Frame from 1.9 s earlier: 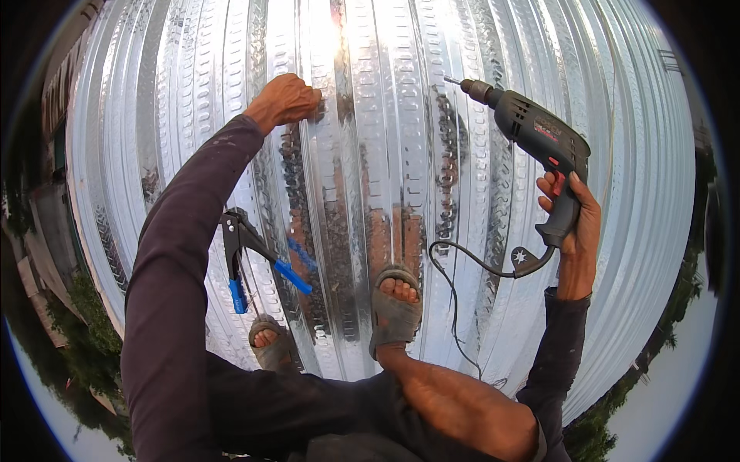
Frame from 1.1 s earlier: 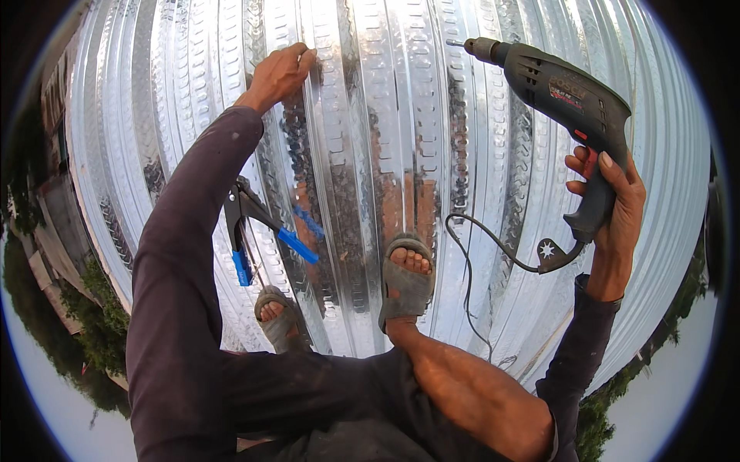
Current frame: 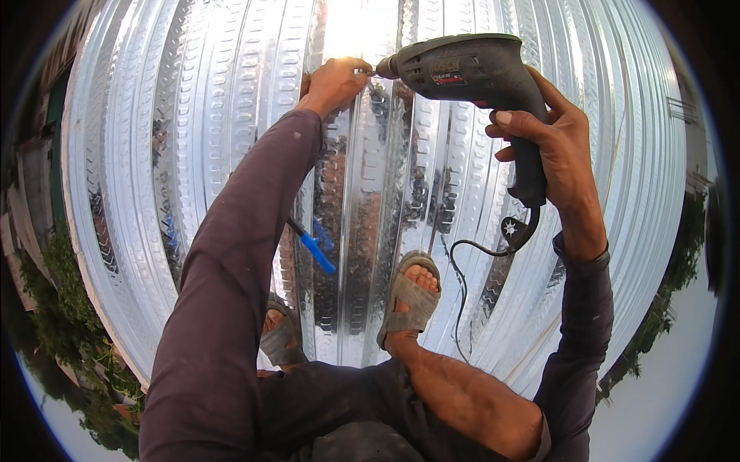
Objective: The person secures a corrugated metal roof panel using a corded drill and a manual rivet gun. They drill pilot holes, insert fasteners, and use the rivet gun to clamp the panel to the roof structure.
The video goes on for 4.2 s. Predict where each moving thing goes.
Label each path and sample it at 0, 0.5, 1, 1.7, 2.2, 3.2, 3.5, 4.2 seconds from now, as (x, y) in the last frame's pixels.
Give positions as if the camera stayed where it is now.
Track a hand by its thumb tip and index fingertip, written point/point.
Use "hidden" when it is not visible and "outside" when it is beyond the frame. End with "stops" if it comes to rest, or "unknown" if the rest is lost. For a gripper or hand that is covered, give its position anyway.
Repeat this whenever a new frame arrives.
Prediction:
black corded drill: (468, 72) (467, 67) (459, 69) (448, 76) (448, 69) (567, 116) (572, 141) (564, 138)
left hand: (364, 76)/(368, 69) (366, 77)/(369, 71) (367, 77)/(367, 72) (367, 78)/(367, 72) (366, 80)/(369, 73) (364, 88)/(356, 86) (362, 91)/(353, 85) (365, 80)/(359, 79)
right hand: (504, 118)/(512, 73) (502, 114)/(514, 69) (494, 115)/(509, 67) (478, 129)/(490, 55) (484, 122)/(481, 49) (589, 176)/(593, 133) (582, 190)/(588, 158) (573, 179)/(575, 154)

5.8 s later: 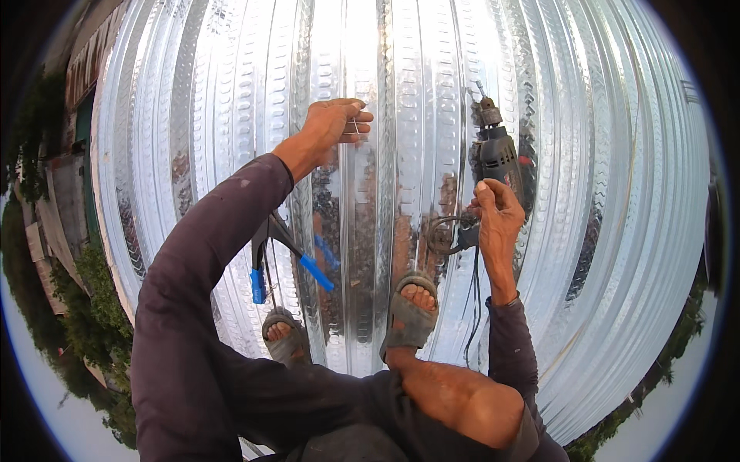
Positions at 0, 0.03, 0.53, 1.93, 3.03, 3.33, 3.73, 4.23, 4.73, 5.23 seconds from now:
blue-handled rivet gun: (273, 231) (273, 231) (273, 231) (243, 223) (335, 112) stops
small metal rivet: (355, 125) (357, 128) (340, 126) hidden (359, 94) stops
left hand: (351, 102)/(353, 104) (354, 106)/(356, 107) (331, 114)/(334, 113) (275, 257)/(261, 243) (361, 98)/(365, 94) stops
right hand: (474, 191)/(478, 188) (453, 177)/(456, 174) (347, 126)/(345, 129) (303, 230)/(315, 211) (377, 111)/(386, 117) (375, 112)/(389, 119) (375, 110)/(389, 118) stops

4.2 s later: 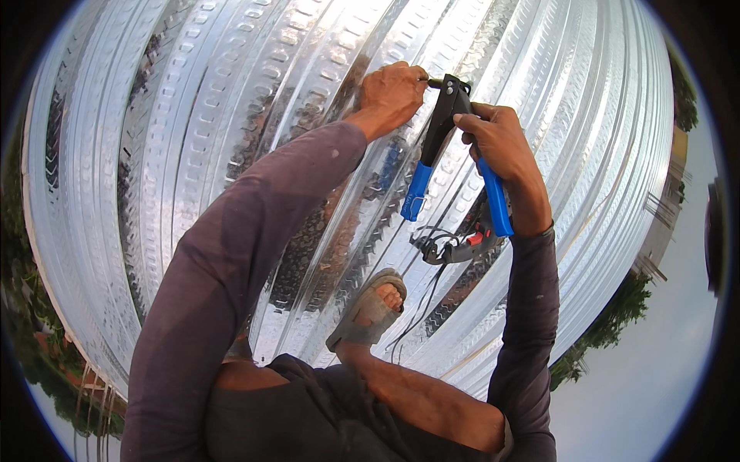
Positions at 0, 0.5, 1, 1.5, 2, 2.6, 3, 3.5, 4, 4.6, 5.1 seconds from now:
blue-handled rivet gun: (450, 109) (449, 107) (450, 106) (449, 107) (438, 106) (435, 108) (426, 111) (432, 103) (425, 110) stops
left hand: (425, 84)/(423, 80) (425, 84)/(424, 81) (426, 84)/(424, 80) (425, 83)/(424, 79) (418, 142)/(410, 158) (416, 145)/(424, 173) (402, 149)/(414, 171) (406, 146)/(421, 169) (404, 148)/(420, 168) (409, 151)/(411, 181) (423, 193)/(418, 178)
right hand: (459, 117)/(456, 127) (463, 118)/(457, 126) (462, 118)/(456, 124) (457, 117)/(455, 121) (445, 112)/(448, 126) (427, 149)/(445, 151) (397, 140)/(405, 153) (421, 124)/(433, 144) (391, 134)/(405, 141) (432, 130)/(442, 142) (396, 135)/(404, 150)

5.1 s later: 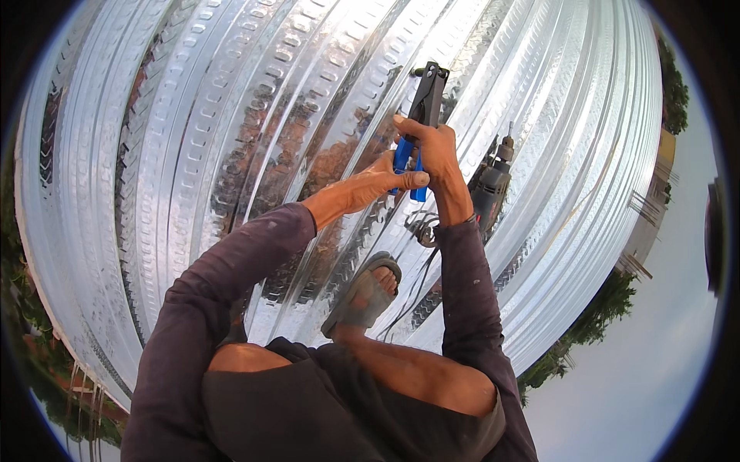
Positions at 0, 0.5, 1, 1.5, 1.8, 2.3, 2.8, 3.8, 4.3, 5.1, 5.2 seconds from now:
black corded drill: (489, 193) (489, 193) (489, 193) (489, 193) (489, 193) (489, 193) (489, 193) (489, 193) (490, 195) (597, 374) (625, 405)
blue-handled rivet gun: (428, 98) (456, 85) (517, 155) (508, 164) (517, 160) (484, 127) stops
left hand: (422, 173)/(416, 162) (441, 183)/(434, 159) (377, 153)/(376, 140) (359, 149)/(365, 135) (353, 145)/(364, 132) (323, 165)/(327, 151) (265, 232)/(264, 225) (253, 221)/(270, 207) (283, 229)/(283, 209) (534, 401)/(483, 398) (591, 387)/(541, 385)
right hand: (397, 120)/(403, 135) (435, 111)/(435, 119) (499, 193)/(495, 179) (483, 201)/(478, 197) (496, 186)/(489, 178) (486, 155)/(484, 156) (323, 254)/(326, 244) (465, 240)/(452, 235) (474, 226)/(465, 217) (544, 409)/(532, 400) (554, 442)/(548, 429)

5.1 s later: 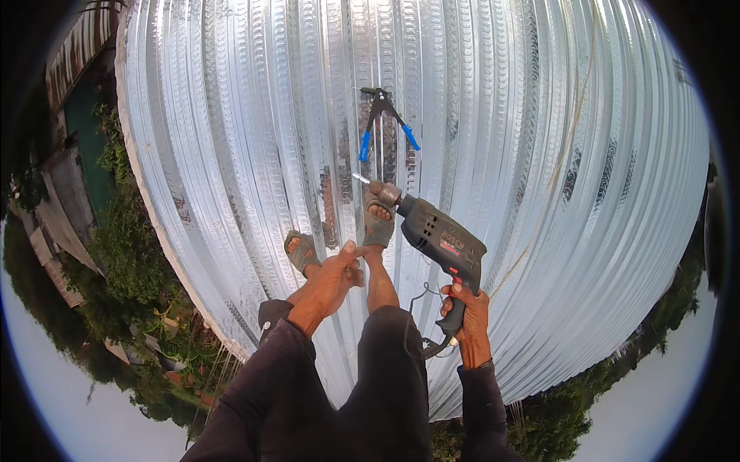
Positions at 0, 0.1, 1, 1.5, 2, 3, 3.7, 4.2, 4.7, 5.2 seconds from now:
black corded drill: (444, 240) (438, 272) hidden hidden hidden hidden outside outside outside outside
left hand: (344, 243)/(367, 257) (351, 231)/(389, 246) (201, 22)/(241, 14) outside outside outside outside outside outside outside
right hand: (455, 285)/(454, 279) (446, 312)/(452, 302) outside unknown

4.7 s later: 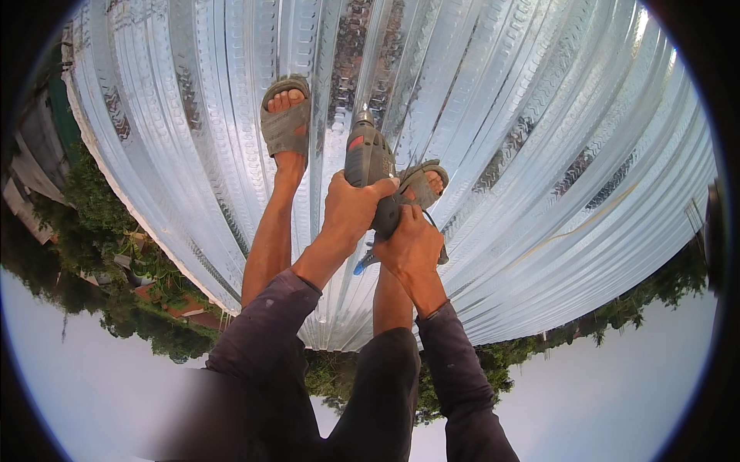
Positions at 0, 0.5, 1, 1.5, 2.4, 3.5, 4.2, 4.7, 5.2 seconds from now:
black corded drill: (372, 173) (368, 165) (368, 162) (482, 211) (637, 118) (651, 66) (602, 25) (343, 176) (394, 407)
left hand: (392, 180)/(367, 179) (384, 180)/(363, 178) (371, 160)/(376, 166) (399, 288)/(392, 266) (145, 256)/(157, 250) (88, 295)/(105, 290) (25, 194)/(37, 193) (91, 290)/(99, 283) (34, 269)/(42, 249)
right hand: (385, 235)/(398, 215) (384, 228)/(396, 213) (400, 201)/(403, 186) (467, 267)/(479, 252) (643, 199)/(637, 192) (679, 126)/(668, 135) (660, 180)/(625, 196) (329, 285)/(355, 262) (353, 427)/(363, 413)

